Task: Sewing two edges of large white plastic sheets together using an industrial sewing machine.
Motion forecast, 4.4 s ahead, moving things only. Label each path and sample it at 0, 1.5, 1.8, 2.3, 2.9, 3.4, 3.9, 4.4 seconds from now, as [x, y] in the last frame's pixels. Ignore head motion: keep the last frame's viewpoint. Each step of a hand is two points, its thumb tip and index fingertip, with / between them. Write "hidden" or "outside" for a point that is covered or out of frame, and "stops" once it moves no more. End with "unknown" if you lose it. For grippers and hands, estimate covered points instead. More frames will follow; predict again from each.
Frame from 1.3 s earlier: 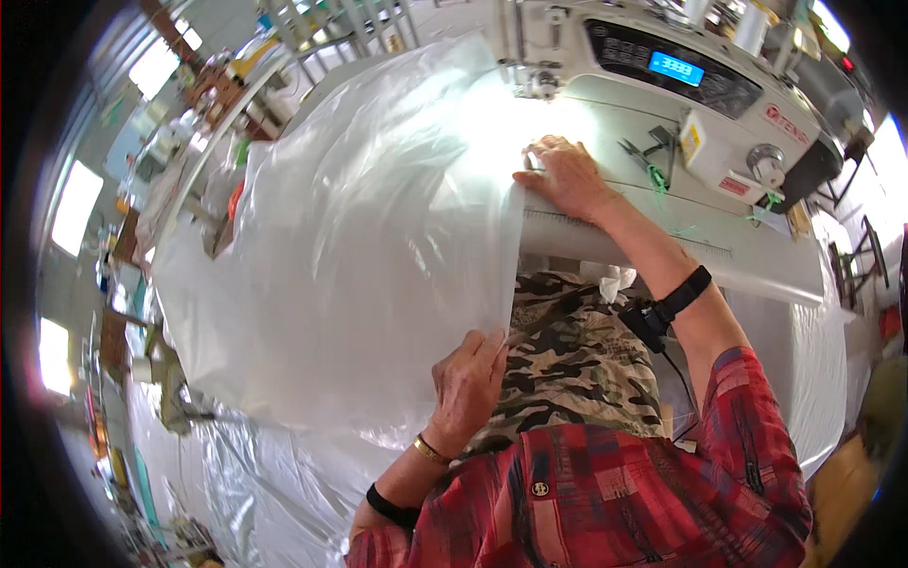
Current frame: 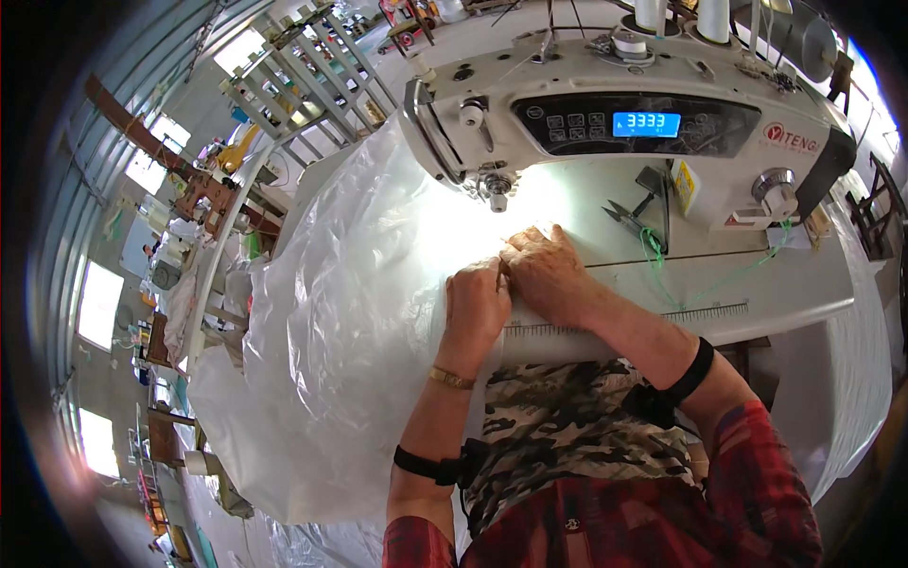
large translucent white plastic sheet: [355, 327] [336, 333] [337, 336] [331, 340] [338, 324] [343, 340] [348, 338] [364, 351]
thread snips with green string: [634, 227] [610, 247] [607, 241] [551, 257] [576, 228] [579, 243] [592, 242] [592, 242]
left hand: [499, 277]/[496, 278] [456, 241]/[457, 235] [446, 255]/[445, 238] [432, 284]/[431, 269] [411, 383]/[421, 370] [402, 417]/[414, 404] [419, 434]/[428, 417] [456, 476]/[462, 462]
right hand: [514, 279]/[510, 268] [601, 248]/[604, 224] [609, 256]/[607, 241] [551, 256]/[562, 252] [565, 238]/[574, 210] [560, 252]/[564, 217] [514, 322]/[519, 309] [508, 334]/[534, 324]

